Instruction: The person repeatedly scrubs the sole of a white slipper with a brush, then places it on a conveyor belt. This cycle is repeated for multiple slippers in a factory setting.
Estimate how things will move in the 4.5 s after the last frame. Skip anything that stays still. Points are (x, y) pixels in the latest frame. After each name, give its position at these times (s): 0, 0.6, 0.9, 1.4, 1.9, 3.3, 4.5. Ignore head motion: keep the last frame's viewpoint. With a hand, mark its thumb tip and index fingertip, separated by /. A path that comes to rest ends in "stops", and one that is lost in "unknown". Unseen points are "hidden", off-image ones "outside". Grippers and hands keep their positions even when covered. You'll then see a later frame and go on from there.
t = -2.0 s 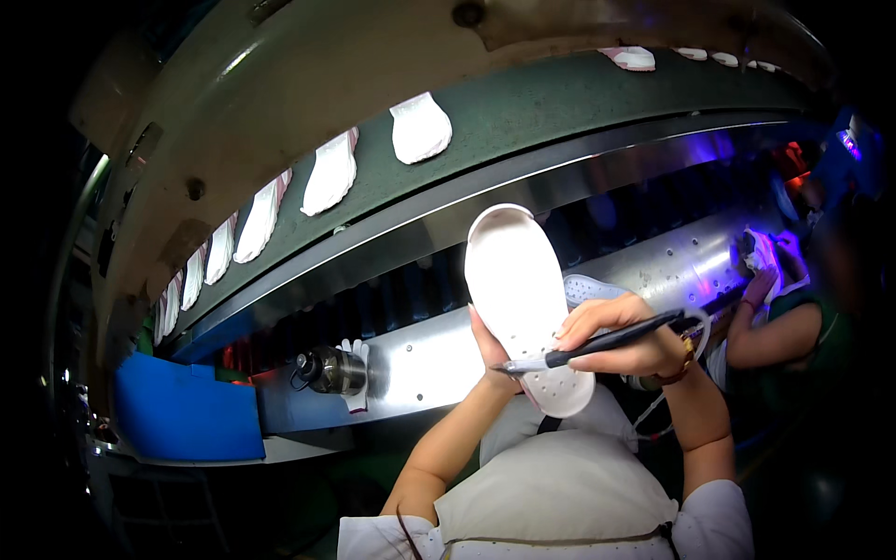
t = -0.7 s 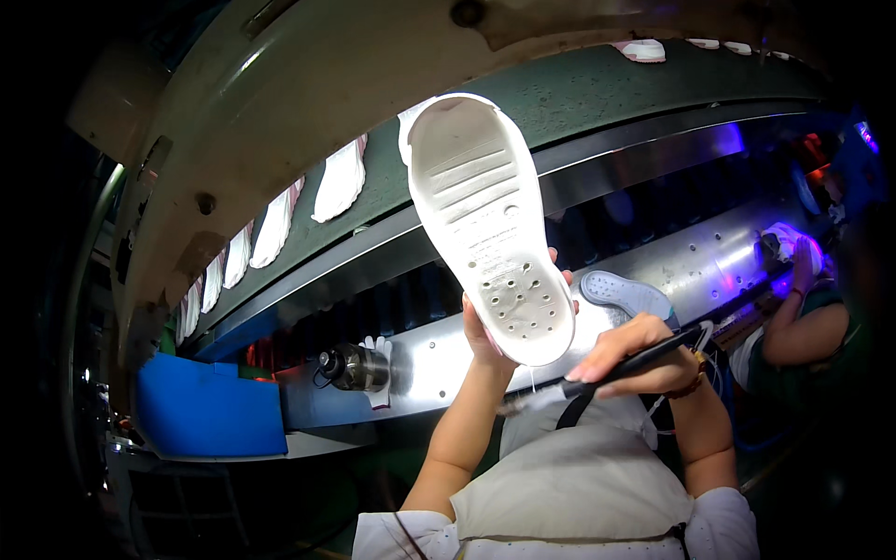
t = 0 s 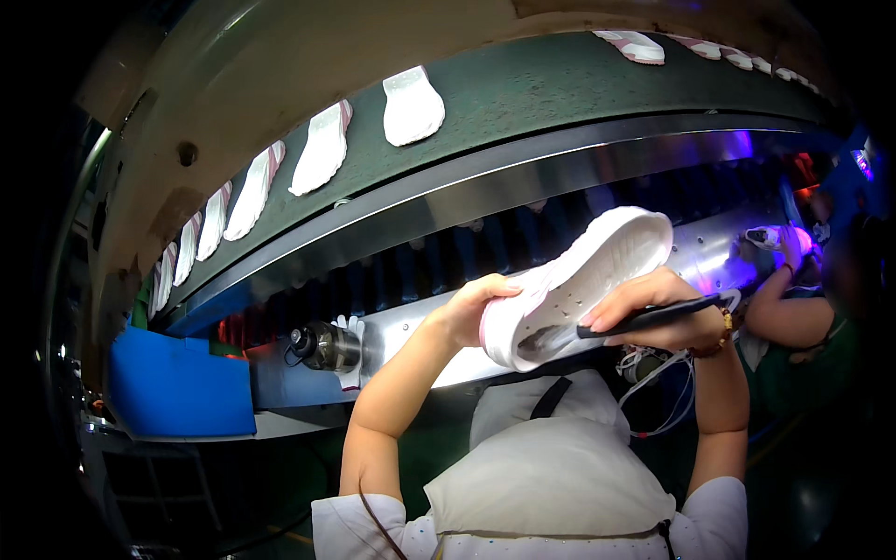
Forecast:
white slipper sole with pink trim: (577, 287) (552, 301) (521, 292) (525, 297) (496, 261) (586, 298) (560, 296)
black-handled brush with hose: (623, 323) (635, 318) (637, 341) (617, 334) (615, 362) (656, 339) (632, 263)
left hand: (519, 289)/(558, 289) (481, 284)/(527, 287) (451, 256)/(517, 244) (459, 255)/(533, 235) (418, 235)/(498, 199) (564, 268)/(572, 283) (522, 289)/(554, 292)
right hand: (614, 357)/(600, 343) (628, 346)/(621, 332) (624, 353)/(619, 335) (594, 362)/(588, 344) (603, 375)/(598, 357) (634, 350)/(624, 342) (623, 265)/(621, 259)

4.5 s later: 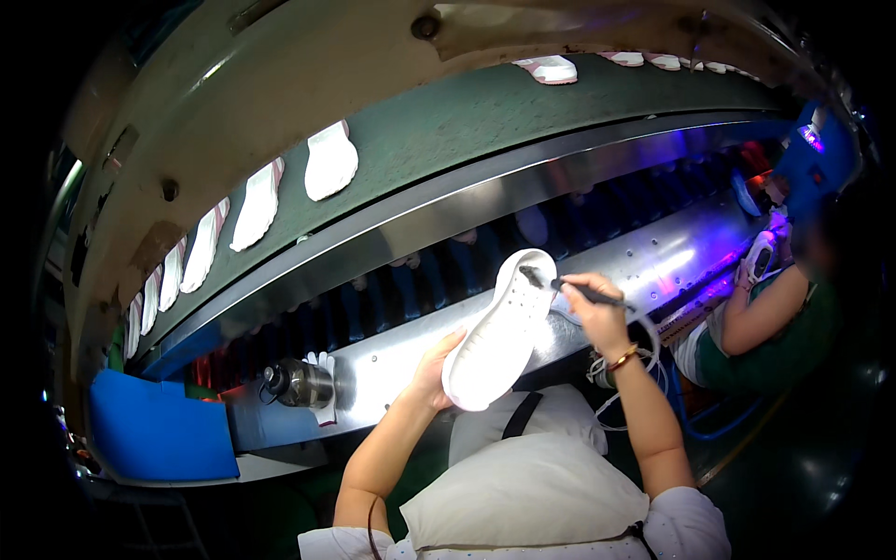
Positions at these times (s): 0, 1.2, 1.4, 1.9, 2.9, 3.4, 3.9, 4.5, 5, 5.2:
white slipper sole with pink trim: (500, 330) (447, 364) (452, 367) (472, 347) hidden hidden hidden hidden hidden hidden
white slipper sole with pink trim: (549, 69) (549, 69) (549, 69) (549, 69) (548, 132) (546, 167) (545, 304) (510, 282) (551, 297) (549, 300)
black-handled brush with hose: (574, 288) (532, 338) (536, 346) (583, 304) (636, 329) (622, 303) (580, 326) (625, 272) (585, 253) (571, 252)
left hand: (460, 327)/(495, 327) (399, 376)/(439, 365) (404, 376)/(443, 366) (420, 360)/(460, 350) (546, 95)/(532, 88) (490, 232)/(478, 205) (507, 294)/(543, 298) (442, 291)/(512, 267) (484, 290)/(547, 269) (482, 294)/(536, 272)
right hand: (564, 292)/(562, 285) (518, 317)/(494, 299) (520, 323)/(496, 306) (572, 300)/(567, 266) (628, 323)/(641, 286) (613, 299)/(630, 253) (576, 320)/(560, 266) (615, 285)/(611, 259) (579, 253)/(568, 243) (554, 257)/(549, 248)

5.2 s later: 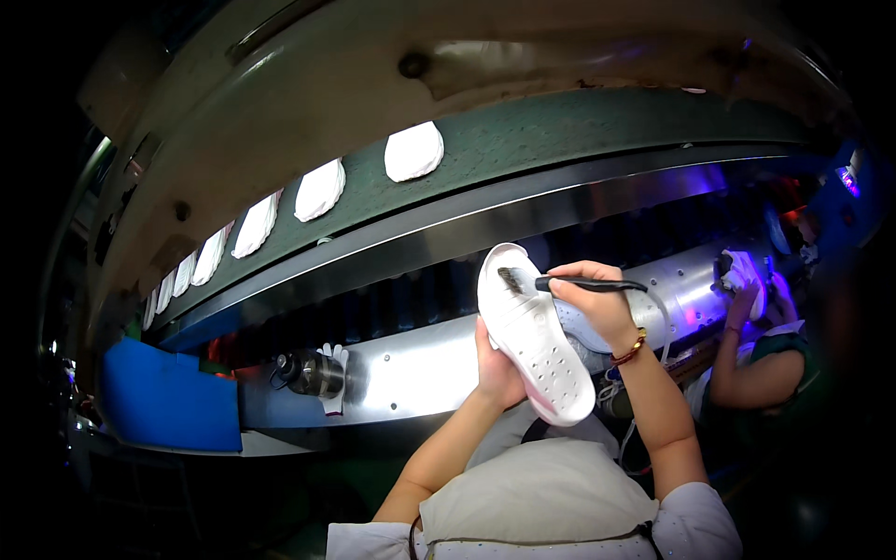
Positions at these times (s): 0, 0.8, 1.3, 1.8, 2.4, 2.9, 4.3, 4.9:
white slipper sole with pink trim: (533, 335) (524, 325) (495, 295) (469, 271) (474, 245) (539, 242) (537, 225) (571, 295)
black-handled brush with hose: (571, 283) (585, 353) (588, 360) (590, 350) (578, 379) (603, 319) (602, 345) (617, 339)
left hand: (477, 313)/(536, 297) (462, 303)/(531, 281) (427, 292)/(509, 257) (394, 283)/(477, 231) (433, 299)/(511, 255) (475, 276)/(533, 262) (470, 264)/(541, 248) (514, 301)/(546, 298)
right hand: (553, 285)/(549, 276) (569, 353)/(558, 336) (571, 368)/(562, 351) (585, 359)/(577, 342) (568, 387)/(558, 368) (593, 337)/(581, 320) (582, 364)/(572, 353) (613, 360)/(599, 348)

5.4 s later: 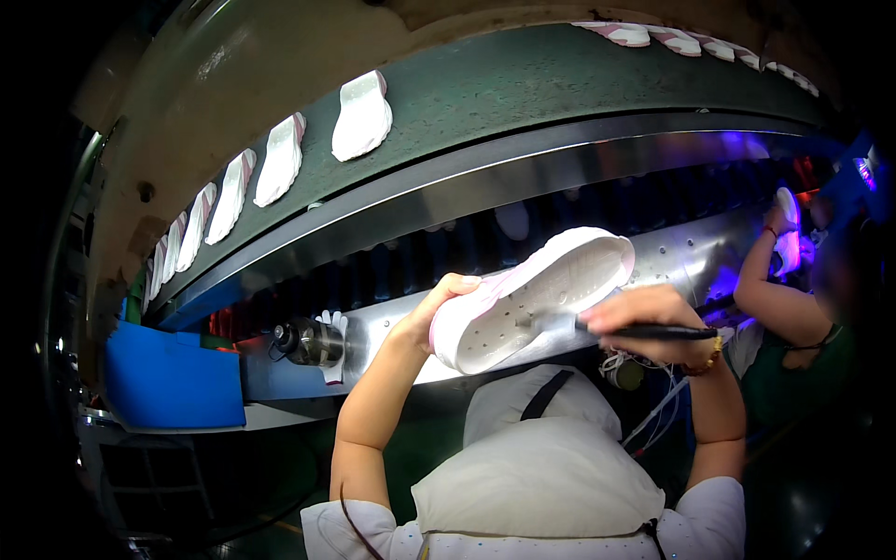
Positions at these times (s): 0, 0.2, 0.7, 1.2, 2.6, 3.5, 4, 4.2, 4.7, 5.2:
white slipper sole with pink trim: (532, 298) (520, 298) (488, 286) (488, 278) (454, 193) (572, 272) (555, 274) (548, 273) (527, 272) (547, 248)
black-handled brush with hose: (619, 328) (615, 363) (602, 332) (602, 355) (556, 368) (612, 343) (618, 301) (632, 297) (634, 305) (572, 303)
left hand: (464, 283)/(504, 289) (448, 282)/(489, 285) (421, 254)/(499, 227) (412, 250)/(487, 215) (407, 265)/(471, 205) (530, 248)/(546, 266) (521, 261)/(531, 278) (509, 262)/(521, 280) (486, 265)/(499, 276) (494, 242)/(530, 242)
right hand: (605, 348)/(595, 339) (607, 364)/(596, 356) (595, 343)/(592, 324) (577, 367)/(571, 352) (544, 371)/(543, 350) (597, 349)/(584, 348) (613, 321)/(603, 307) (619, 322)/(610, 310) (625, 311)/(615, 301) (575, 307)/(562, 294)

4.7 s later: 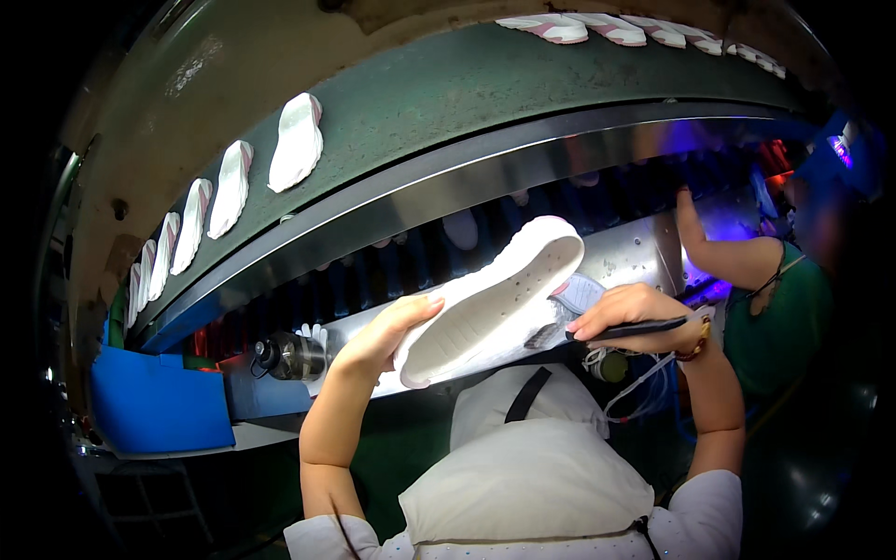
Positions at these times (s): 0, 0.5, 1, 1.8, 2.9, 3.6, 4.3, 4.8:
white slipper sole with pink trim: (490, 302) (512, 273) (502, 279) (493, 284) (492, 288) (482, 301) hidden hidden
black-handled brush with hose: (606, 330) (540, 332) (543, 324) (522, 310) (552, 305) (603, 289) (652, 292) (679, 285)
left hand: (444, 300)/(463, 306) (455, 271)/(494, 267) (463, 279)/(501, 276) (470, 284)/(494, 280) (461, 287)/(494, 279) (449, 301)/(474, 300) (486, 105)/(506, 110) (545, 44)/(511, 23)
right hand: (597, 337)/(586, 328) (543, 337)/(528, 324) (536, 323)/(534, 315) (520, 315)/(515, 299) (562, 328)/(547, 308) (598, 311)/(600, 306) (668, 301)/(661, 306) (715, 290)/(691, 268)

